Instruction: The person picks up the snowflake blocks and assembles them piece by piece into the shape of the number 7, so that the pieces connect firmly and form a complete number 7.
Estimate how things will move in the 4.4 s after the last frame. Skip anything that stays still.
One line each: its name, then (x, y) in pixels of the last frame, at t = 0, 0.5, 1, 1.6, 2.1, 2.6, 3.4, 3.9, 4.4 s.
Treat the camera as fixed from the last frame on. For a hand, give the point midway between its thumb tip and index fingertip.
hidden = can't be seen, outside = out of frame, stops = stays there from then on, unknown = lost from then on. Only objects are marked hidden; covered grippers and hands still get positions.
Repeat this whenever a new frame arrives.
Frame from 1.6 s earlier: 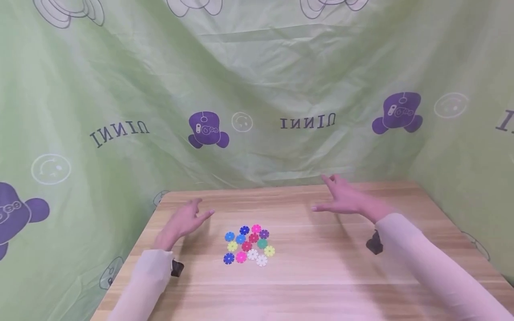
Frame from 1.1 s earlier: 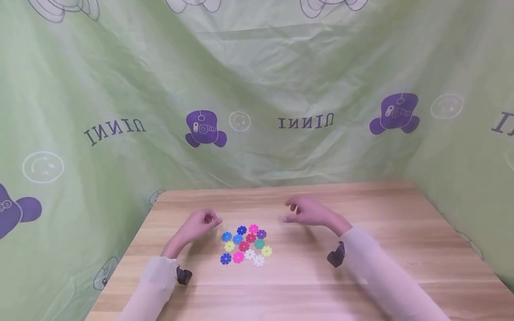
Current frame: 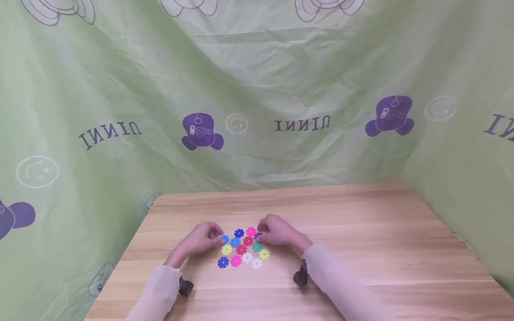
purple snowflake block: (258, 236) (257, 237) (259, 234) (258, 229) (267, 229) (278, 238) (277, 241) (277, 240) (279, 235)
light blue snowflake block: (224, 239) (225, 239) (226, 235) (244, 231) (255, 234) (267, 239) (270, 242) (271, 241) (273, 237)
left hand: (222, 240) (223, 242) (225, 236) (242, 231) (255, 234) (267, 239) (269, 242) (272, 241) (273, 237)
right hand: (257, 237) (258, 239) (261, 237) (260, 231) (268, 231) (282, 240) (279, 244) (280, 243) (281, 239)

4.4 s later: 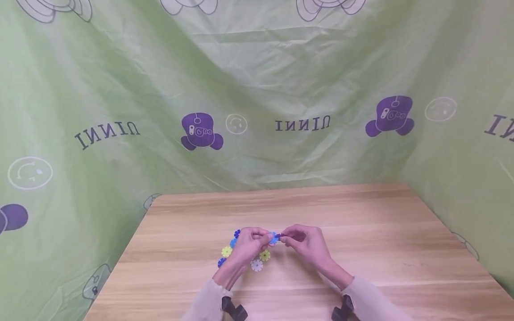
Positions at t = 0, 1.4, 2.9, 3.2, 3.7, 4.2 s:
yellow snowflake block: (226, 251) (226, 251) (227, 252) (226, 251) (236, 252) (249, 244)
left hand: (273, 238) (234, 244) (226, 254) (224, 256) (232, 252) (246, 246)

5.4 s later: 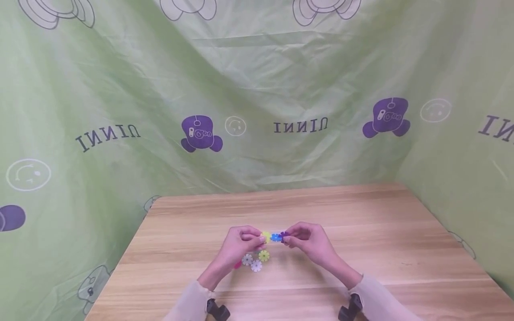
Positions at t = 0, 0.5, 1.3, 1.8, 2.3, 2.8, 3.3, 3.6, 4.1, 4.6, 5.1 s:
dark blue snowflake block: (222, 265) (222, 265) (222, 265) (222, 265) (222, 265) (223, 264) (223, 264) (223, 265) (227, 262) (240, 243) (252, 235)
left hand: (264, 240) (265, 240) (257, 244) (237, 254) (224, 265) (225, 267) (225, 269) (223, 271) (226, 264) (238, 244) (251, 239)

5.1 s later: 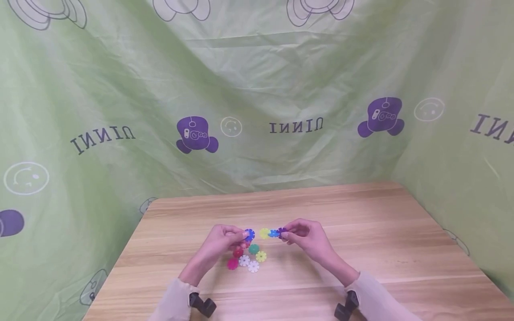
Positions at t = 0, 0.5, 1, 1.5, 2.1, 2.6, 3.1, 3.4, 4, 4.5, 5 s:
dark blue snowflake block: (249, 235) (253, 235) (255, 236) (253, 236) (254, 236) (257, 232) stops
light blue snowflake block: (232, 245) (232, 245) (232, 245) (232, 245) (232, 245) (232, 245) (232, 245) (232, 245) (232, 244) (230, 241) (238, 236)
left hand: (248, 239) (251, 238) (254, 239) (253, 239) (253, 238) (242, 232) (233, 239) (231, 244) (232, 246) (231, 246) (236, 236)

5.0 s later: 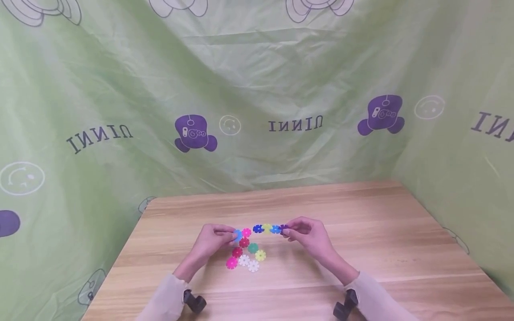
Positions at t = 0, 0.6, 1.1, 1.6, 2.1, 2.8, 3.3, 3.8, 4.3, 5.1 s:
purple snowflake block: (284, 229) (283, 228) (282, 229) (283, 232) (282, 233) (277, 248) (276, 251) (278, 243) (283, 237) (282, 235)
light blue snowflake block: (275, 229) (274, 229) (274, 229) (274, 233) (274, 234) (271, 243) (270, 243) (274, 235) (279, 229) (278, 227)
yellow snowflake block: (267, 228) (266, 227) (265, 229) (266, 232) (265, 234) (264, 238) (265, 236) (270, 228) (276, 222) (275, 220)
dark blue snowflake block: (258, 229) (257, 228) (256, 230) (257, 234) (256, 235) (257, 233) (261, 230) (266, 222) (271, 215) (272, 214)
light blue snowflake block: (238, 235) (245, 230) (247, 230) (249, 234) (249, 235) (250, 230) (255, 224) (262, 216) (268, 208) (268, 207)
left hand: (236, 236) (241, 232) (245, 233) (248, 235) (248, 236) (249, 228) (247, 223) (236, 231) (235, 234) (236, 238)
right hand: (285, 232) (284, 230) (284, 232) (283, 234) (282, 236) (281, 250) (279, 254) (282, 246) (285, 241) (285, 238)

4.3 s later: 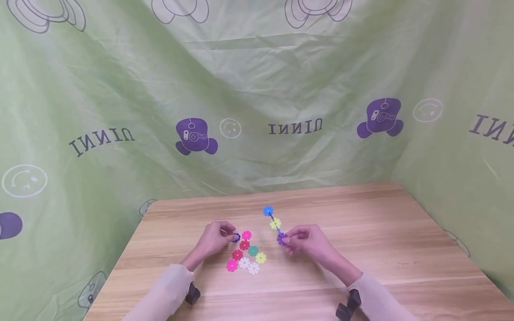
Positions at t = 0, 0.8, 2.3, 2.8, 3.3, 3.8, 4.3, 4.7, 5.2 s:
dark blue snowflake block: (236, 237) (236, 236) (267, 240) (271, 241) (270, 238) (267, 237) (272, 235) stops
left hand: (236, 236) (237, 240) (267, 246) (269, 247) (271, 244) (264, 241) (250, 233) stops

